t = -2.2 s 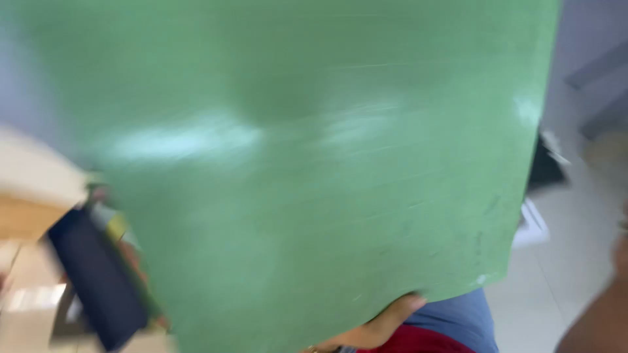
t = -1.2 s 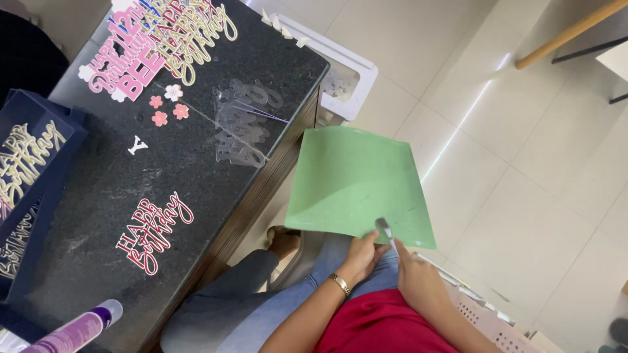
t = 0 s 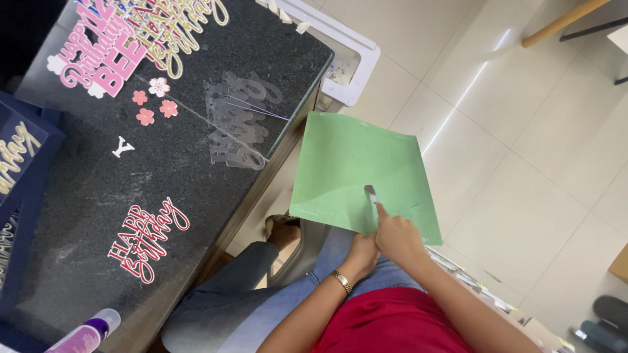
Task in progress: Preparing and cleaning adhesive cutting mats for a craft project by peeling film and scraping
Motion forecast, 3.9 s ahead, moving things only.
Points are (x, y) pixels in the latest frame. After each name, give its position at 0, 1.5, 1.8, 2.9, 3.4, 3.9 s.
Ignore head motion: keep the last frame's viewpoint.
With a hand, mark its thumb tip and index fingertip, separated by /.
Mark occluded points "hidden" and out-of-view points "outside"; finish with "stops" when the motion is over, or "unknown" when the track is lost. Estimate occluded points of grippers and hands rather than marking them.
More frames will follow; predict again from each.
green cutting mat: (363, 176) (352, 178) (352, 180) (352, 180) (355, 178) (348, 177)
white-handled metal craft spatula: (375, 204) (397, 236) (398, 219) (415, 236) (409, 234) (393, 223)
left hand: (382, 233)/(382, 231) (380, 230)/(386, 235) (379, 231)/(375, 227) (376, 232)/(383, 233) (377, 228)/(377, 233) (373, 219)/(385, 224)
right hand: (384, 225)/(379, 207) (405, 256)/(400, 238) (407, 235)/(401, 222) (422, 249)/(415, 234) (416, 251)/(409, 235) (403, 237)/(399, 221)

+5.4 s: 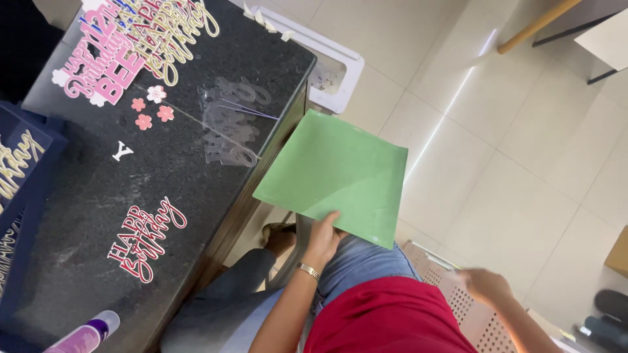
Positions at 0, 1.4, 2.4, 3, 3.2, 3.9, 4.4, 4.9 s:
green cutting mat: (339, 176) (339, 191) (333, 176) (330, 179) (327, 179) (330, 176) stops
white-handled metal craft spatula: hidden (395, 243) (384, 235) (377, 220) (383, 210) (384, 219) (408, 177) (386, 195)
left hand: (340, 210)/(341, 206) (377, 235)/(385, 245) (372, 220)/(383, 240) (374, 227)/(380, 245) stops
right hand: (457, 275)/(450, 266) (403, 263)/(398, 243) (393, 259)/(386, 237) (385, 234)/(379, 224) (387, 218)/(383, 211) (388, 236)/(384, 224) (393, 195)/(402, 188) (389, 211)/(391, 210)

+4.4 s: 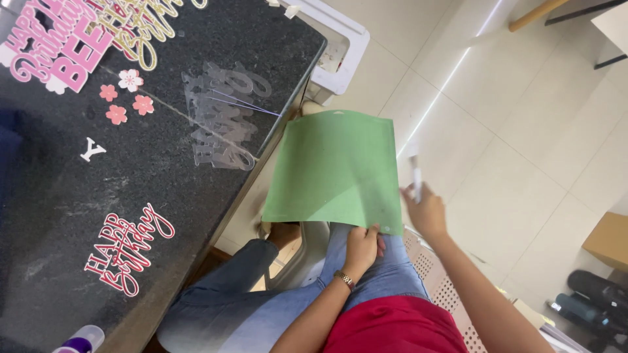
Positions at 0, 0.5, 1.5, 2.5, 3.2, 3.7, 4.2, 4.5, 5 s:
green cutting mat: (336, 170) (336, 171) (353, 203) (349, 215) stops
white-handled metal craft spatula: (416, 177) (390, 193) (443, 147) (408, 210) (381, 173) (394, 215) (376, 156) (396, 205) (388, 161)
left hand: (379, 229)/(385, 249) (377, 227)/(385, 245) (323, 229)/(328, 230) (346, 266)/(336, 254) (347, 268)/(334, 258) (343, 269)/(331, 258) (342, 268)/(323, 256) (342, 266)/(319, 256) (340, 268)/(325, 259)
right hand: (399, 197)/(408, 188) (392, 212)/(394, 210) (441, 163)/(452, 173) (418, 229)/(409, 219) (387, 183)/(381, 167) (402, 233)/(395, 216) (383, 161)/(379, 152) (407, 213)/(398, 198) (395, 178)/(386, 165)

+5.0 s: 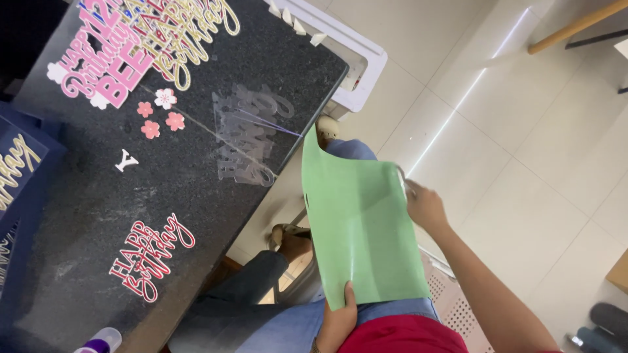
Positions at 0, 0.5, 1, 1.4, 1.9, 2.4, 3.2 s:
green cutting mat: (362, 229) (356, 230) (354, 232) (361, 231) (367, 232) (363, 231) (392, 271)
white-handled metal craft spatula: (404, 181) (399, 169) (399, 172) (387, 212) (381, 234) (382, 244) (490, 197)
left hand: (353, 286)/(337, 276) (350, 286)/(328, 278) (350, 286)/(328, 273) (357, 283)/(335, 270) (359, 284)/(343, 268) (357, 283)/(345, 267) (370, 313)/(358, 271)
right hand: (411, 199)/(402, 185) (403, 184)/(396, 172) (405, 190)/(397, 182) (395, 232)/(390, 212) (395, 259)/(384, 232) (393, 261)/(386, 239) (459, 206)/(455, 205)

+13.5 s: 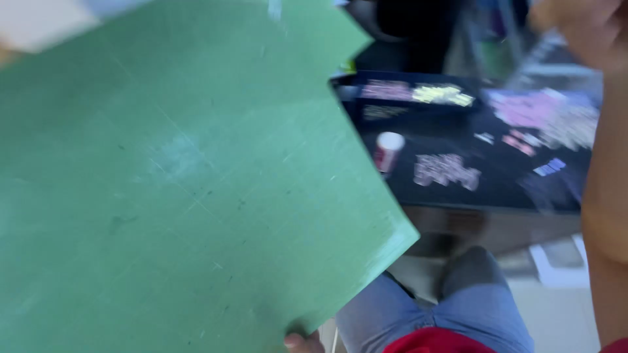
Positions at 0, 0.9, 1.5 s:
green cutting mat: (177, 196) (585, 257) (499, 242)
left hand: (368, 341)/(369, 298) (503, 228)/(509, 205) (441, 217)/(417, 194)
right hand: (555, 15)/(536, 55) outside (519, 248)/(508, 240)

